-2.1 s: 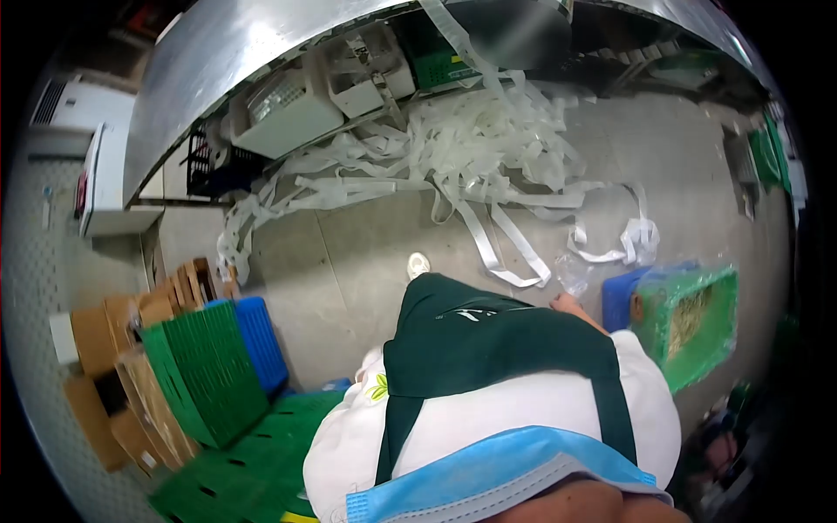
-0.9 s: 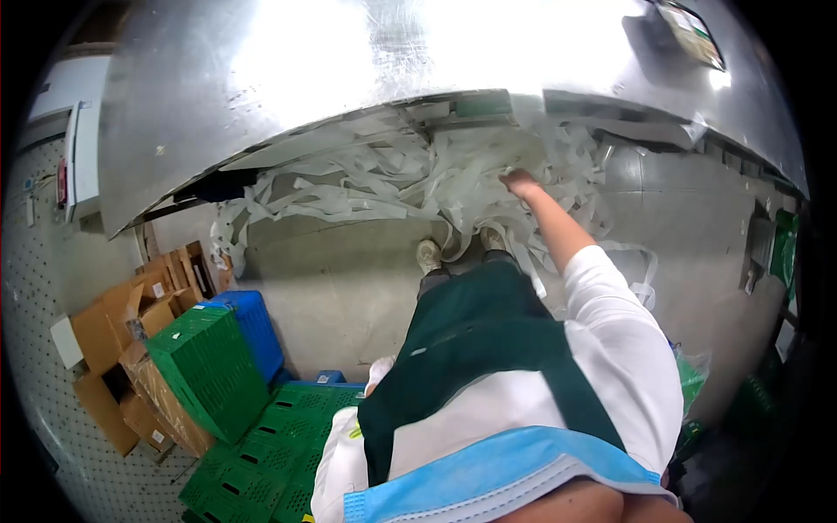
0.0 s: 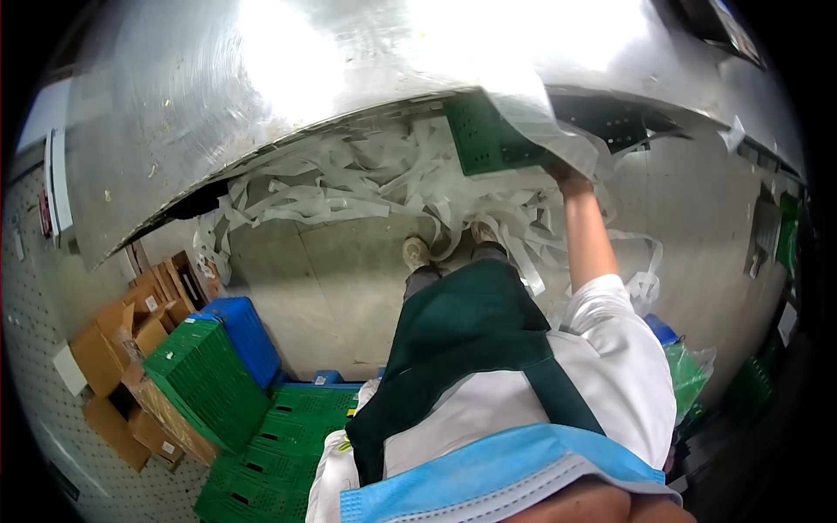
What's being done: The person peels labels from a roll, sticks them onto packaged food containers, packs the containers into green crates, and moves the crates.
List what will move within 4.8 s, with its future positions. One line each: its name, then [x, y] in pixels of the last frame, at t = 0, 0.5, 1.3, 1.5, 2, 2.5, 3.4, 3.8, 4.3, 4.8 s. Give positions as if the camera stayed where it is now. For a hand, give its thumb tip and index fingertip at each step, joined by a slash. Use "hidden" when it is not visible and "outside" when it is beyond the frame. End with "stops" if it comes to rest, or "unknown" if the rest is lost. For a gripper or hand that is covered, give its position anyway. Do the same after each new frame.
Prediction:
green crate with yellow handles: [504, 133] [552, 244] [539, 414] [548, 430] [595, 494] [628, 471] [646, 453] [648, 443] [655, 440] hidden
left hand: [393, 381]/[395, 386] [397, 328]/[393, 328] [444, 402]/[442, 390] [451, 425]/[451, 416] [554, 466]/[558, 457] [593, 476]/[600, 463] [532, 358]/[508, 353] [552, 358]/[533, 351] [579, 352]/[564, 340] [744, 272]/[733, 256]
right hand: [566, 131]/[552, 129] [573, 326]/[570, 321] [581, 441]/[582, 434] [580, 451]/[583, 441] [571, 512]/[582, 506] [586, 486]/[586, 483] [588, 480]/[583, 476] [587, 473]/[578, 473] [587, 473]/[576, 474] [663, 467]/[660, 473]

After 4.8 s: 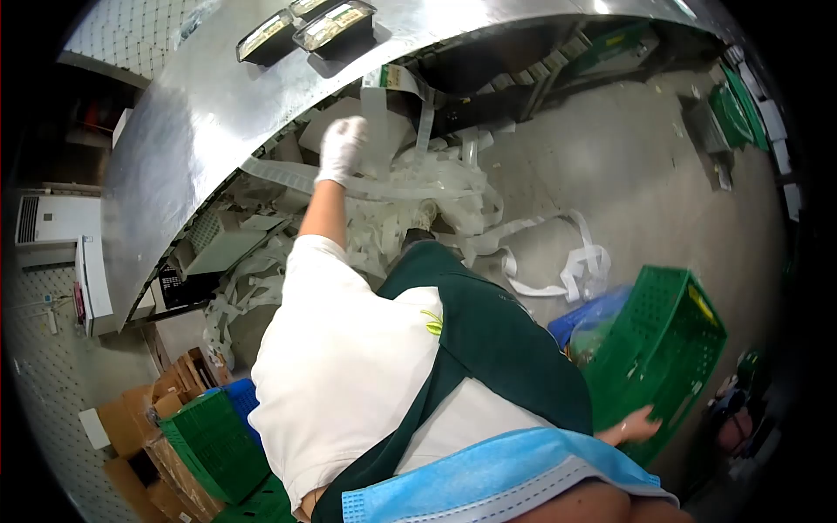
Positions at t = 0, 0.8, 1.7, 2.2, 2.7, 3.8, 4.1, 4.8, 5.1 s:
green crate with yellow handles: [654, 360] [654, 360] [654, 360] [654, 360] [654, 360] [226, 240] [222, 235] [202, 157] [202, 157]
black packaged food tray: [267, 38] [251, 62] [261, 69] [271, 60] [235, 59] [317, 185] [360, 190] stops
black packaged food tray: [335, 29] [335, 29] [453, 69] [309, 264] [418, 276] [399, 218] stops
black packaged food tray: [311, 7] [311, 7] [431, 4] [369, 216] [477, 305] [482, 253] stops
left hand: [361, 119]/[363, 123] [228, 81]/[236, 79] [222, 74]/[225, 83] [230, 39]/[234, 45] [200, 25]/[195, 36] [291, 85]/[307, 80] [295, 81]/[313, 78] [214, 95]/[216, 104] [187, 90]/[192, 93]
right hand: [653, 399]/[660, 412] outside [424, 15]/[430, 14] [286, 263]/[279, 282] [399, 345]/[393, 365] [282, 187]/[306, 202] [325, 232]/[333, 275] [313, 269]/[326, 272] [296, 174]/[312, 182]

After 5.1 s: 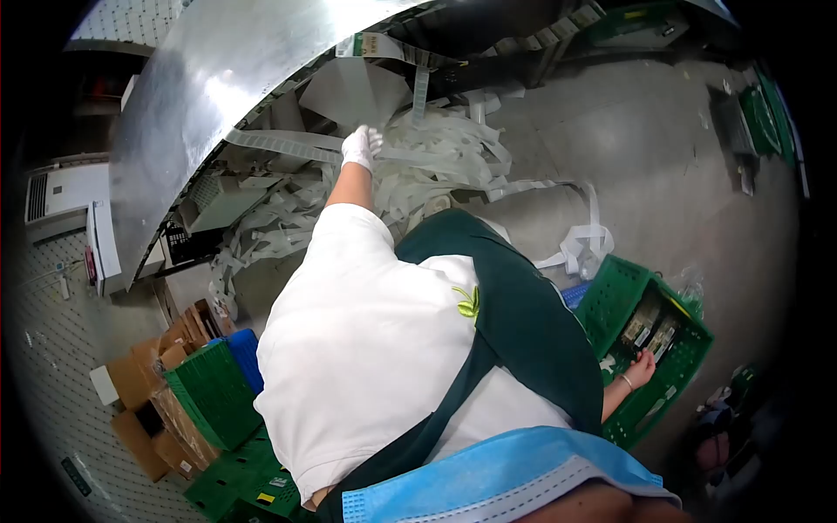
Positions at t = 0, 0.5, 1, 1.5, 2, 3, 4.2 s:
long strip of product labels: [373, 46] [376, 41] [486, 212] [522, 361] [431, 412] [424, 517] [531, 431]
green crate full of food trays: [509, 444] [509, 444] [509, 444] [509, 444] [509, 444] [509, 444] [529, 450]
left hand: [366, 121]/[375, 126] [346, 31]/[352, 29] [494, 254]/[502, 249] [486, 339]/[503, 339] [464, 366]/[473, 369] outside [531, 441]/[531, 437]
right hand: [648, 348]/[649, 347] [584, 230]/[595, 225] [505, 259]/[522, 229] [521, 419]/[530, 413] [403, 478]/[407, 478] [424, 522]/[425, 522] [498, 473]/[491, 471]

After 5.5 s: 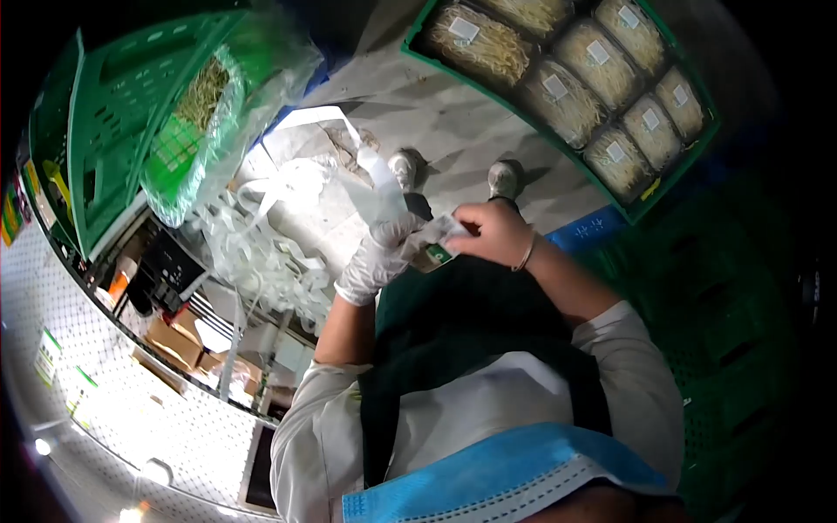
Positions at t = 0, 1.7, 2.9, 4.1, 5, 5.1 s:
long strip of product labels: [421, 242] [528, 188] [362, 184] [484, 107] [543, 71] [556, 84]
left hand: [427, 235]/[421, 235] [421, 206]/[425, 205] [258, 232]/[252, 221] [468, 109]/[471, 94] [537, 75]/[533, 58] [550, 98]/[551, 83]
right hand: [449, 248]/[452, 229] [669, 128]/[663, 106] [434, 117]/[426, 94] [522, 76]/[512, 61] [577, 24]/[561, 8] [582, 78]/[581, 69]

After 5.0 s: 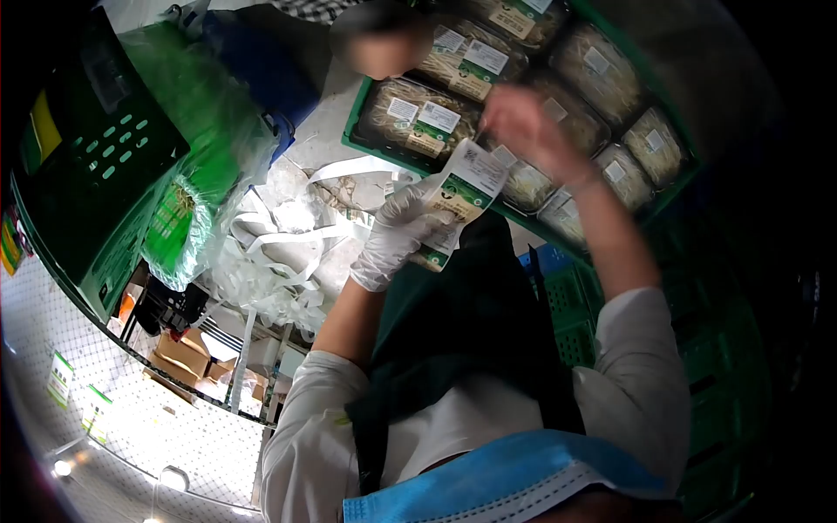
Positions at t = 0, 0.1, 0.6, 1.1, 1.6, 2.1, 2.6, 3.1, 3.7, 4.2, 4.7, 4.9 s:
long strip of product labels: [455, 203] [471, 212] [518, 221] [522, 237] [491, 257] [479, 283] [441, 290] [489, 295] [558, 284] [521, 280] [540, 284] [552, 299]
green and white product label: [473, 178] [489, 184] [614, 95] [600, 84] [600, 84] hidden hidden hidden hidden hidden hidden hidden
green and white product label: hidden hidden hidden [537, 225] [573, 139] [577, 148] [577, 148] [577, 148] hidden hidden hidden hidden
green and white product label: hidden hidden hidden hidden [508, 236] [496, 275] [530, 180] stops
green and white product label: hidden hidden hidden hidden hidden hidden hidden [489, 288] [594, 248] [594, 235] [593, 224] [593, 224]
green and white product label: hidden hidden hidden hidden hidden hidden hidden hidden hidden [531, 261] [553, 265] [559, 292]
left hand: [447, 211]/[446, 187] [462, 230]/[468, 205] [519, 226]/[514, 221] [509, 242]/[511, 226] [477, 260]/[478, 253] [480, 273]/[477, 259] [429, 291]/[434, 277] [490, 295]/[496, 268] [545, 300]/[541, 293] [512, 290]/[506, 287] [524, 297]/[523, 284] [547, 300]/[549, 287]
right hand: [500, 135]/[491, 101] [499, 204]/[504, 183] [633, 99]/[649, 90] [552, 241]/[554, 228] [580, 140]/[597, 127] [499, 286]/[504, 275] [532, 180]/[546, 167] [524, 247]/[534, 219] [611, 249]/[614, 245] [604, 236]/[610, 229] [580, 279]/[585, 259] [567, 305]/[570, 301]

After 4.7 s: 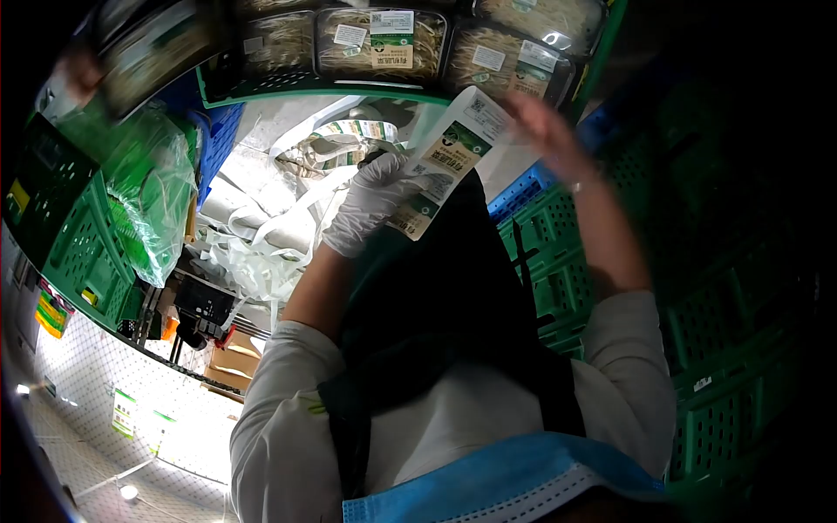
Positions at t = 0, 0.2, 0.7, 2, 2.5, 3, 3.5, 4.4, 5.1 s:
long strip of product labels: [445, 160] [450, 169] [457, 161] [334, 75] [360, 132] [310, 158] [254, 198] [180, 188] [240, 150]
green and white product label: [468, 131] [471, 159] [558, 27] [554, 16] [554, 16] [554, 16] hidden hidden hidden
green and white product label: hidden hidden [473, 125] outside outside outside hidden hidden hidden
green and white product label: hidden hidden hidden [330, 65] [363, 132] [320, 144] [276, 41] hidden hidden
left hand: [420, 182]/[421, 167] [443, 172]/[441, 152] [451, 161]/[450, 158] [314, 69]/[325, 64] [349, 125]/[352, 114] [303, 137]/[307, 133] [246, 208]/[250, 199] [178, 194]/[179, 180] [234, 166]/[239, 153]
right hand: [502, 130]/[507, 102] [482, 170]/[491, 167] [571, 22]/[580, 10] outside outside [327, 156]/[335, 132] [276, 43]/[277, 26] [204, 196]/[206, 187] outside

